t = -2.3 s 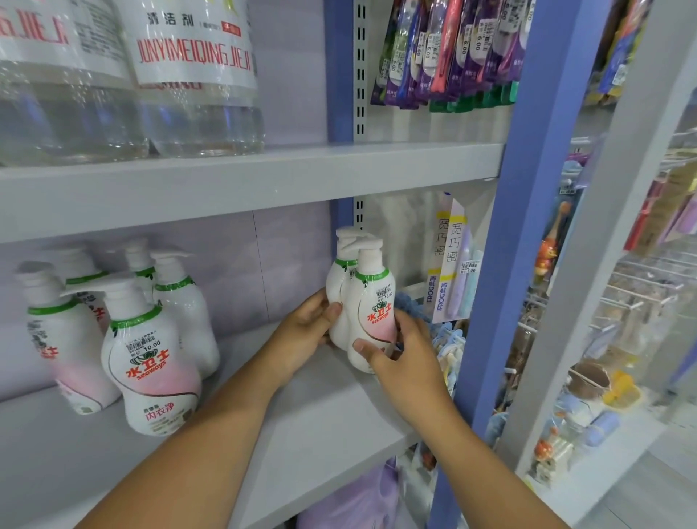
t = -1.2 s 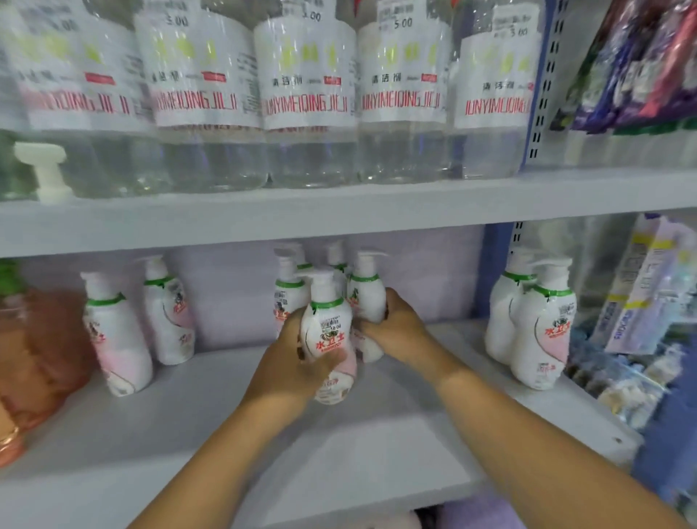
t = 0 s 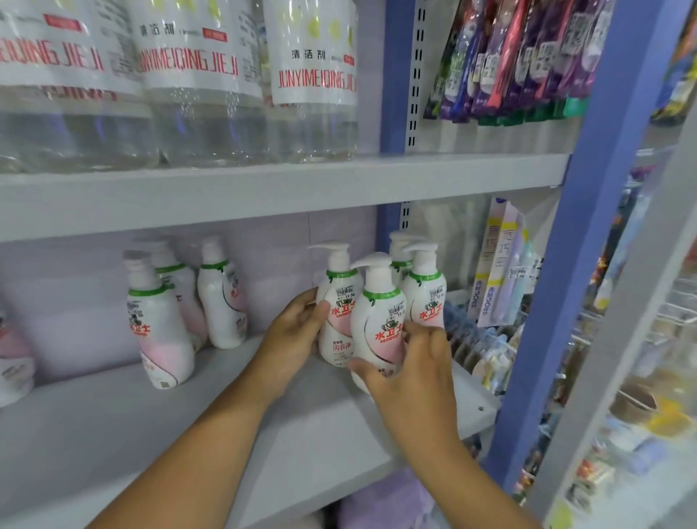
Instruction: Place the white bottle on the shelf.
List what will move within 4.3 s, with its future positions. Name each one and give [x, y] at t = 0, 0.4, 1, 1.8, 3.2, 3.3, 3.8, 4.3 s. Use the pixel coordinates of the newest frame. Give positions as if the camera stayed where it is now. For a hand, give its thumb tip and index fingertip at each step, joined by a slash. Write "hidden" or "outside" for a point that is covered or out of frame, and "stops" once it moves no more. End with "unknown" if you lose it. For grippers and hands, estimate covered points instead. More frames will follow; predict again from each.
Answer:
white pump bottle: [339, 311] [344, 300] [347, 287] stops
white pump bottle: [159, 329] [159, 329] [159, 329] [159, 329] [275, 330] [283, 326] [289, 321] [293, 314]
white pump bottle: [221, 299] [221, 299] [221, 299] [221, 299] [313, 357] [319, 352] [322, 340] [319, 338]
left hand: [327, 302]/[333, 292] [336, 301]/[340, 289] [343, 305]/[329, 303] [219, 349]/[204, 333] [278, 365]/[274, 329] [287, 357]/[282, 327] [289, 340]/[294, 315] [296, 333]/[303, 313]
right hand: [350, 365]/[397, 320] [347, 357]/[396, 318] [424, 313]/[452, 298] [376, 355]/[372, 345] [291, 388]/[338, 338] [295, 382]/[344, 336] [294, 377]/[345, 340] [290, 374]/[343, 336]

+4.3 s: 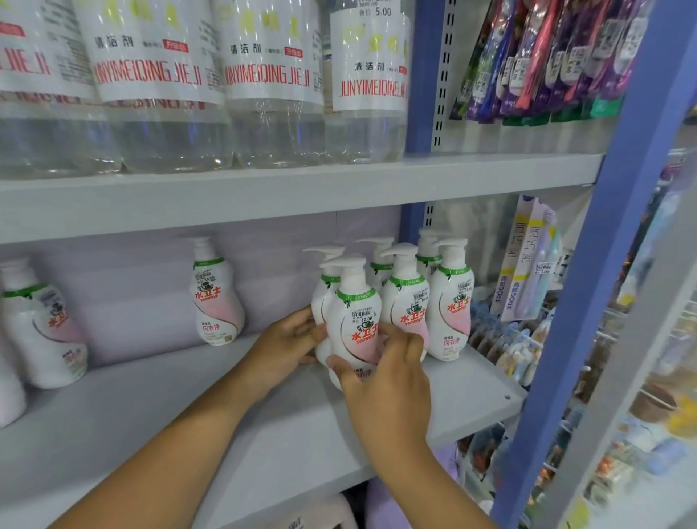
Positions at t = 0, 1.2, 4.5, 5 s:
white pump bottle: [327, 305] [327, 291] stops
white pump bottle: [216, 298] [216, 298] [181, 321] [205, 356]
left hand: [330, 323]/[335, 305] [319, 369]/[289, 337] [178, 310]/[157, 301] [193, 359]/[197, 327]
right hand: [327, 361]/[375, 327] [458, 341]/[480, 314] [237, 227]/[246, 245] [255, 270]/[260, 268]

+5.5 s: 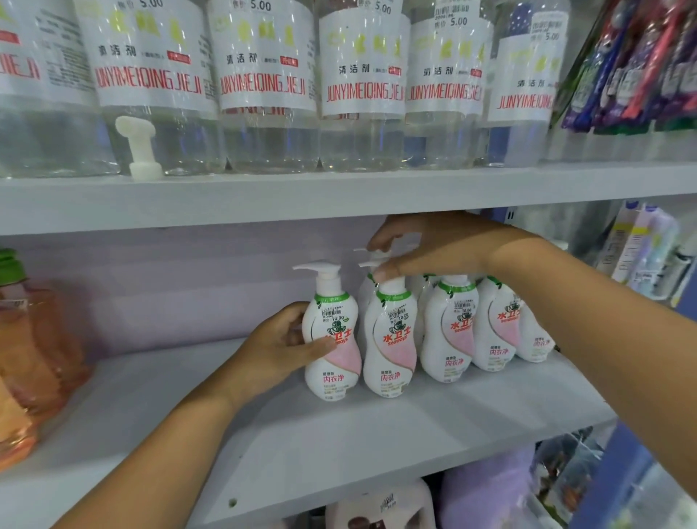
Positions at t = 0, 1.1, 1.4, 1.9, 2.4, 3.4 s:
white pump bottle: [537, 327] [537, 327] [551, 310] [541, 307] [547, 307] [550, 309]
white pump bottle: [331, 340] [347, 344] stops
left hand: [333, 342]/[330, 314] [354, 347]/[325, 318] [341, 367]/[326, 345] [357, 372]/[326, 345] [365, 365]/[336, 344] [355, 382]/[313, 362]
right hand: [374, 282]/[363, 255] [560, 271]/[561, 243] [536, 321]/[546, 299] [527, 332]/[536, 309] [512, 342]/[537, 310] [544, 346]/[557, 318]

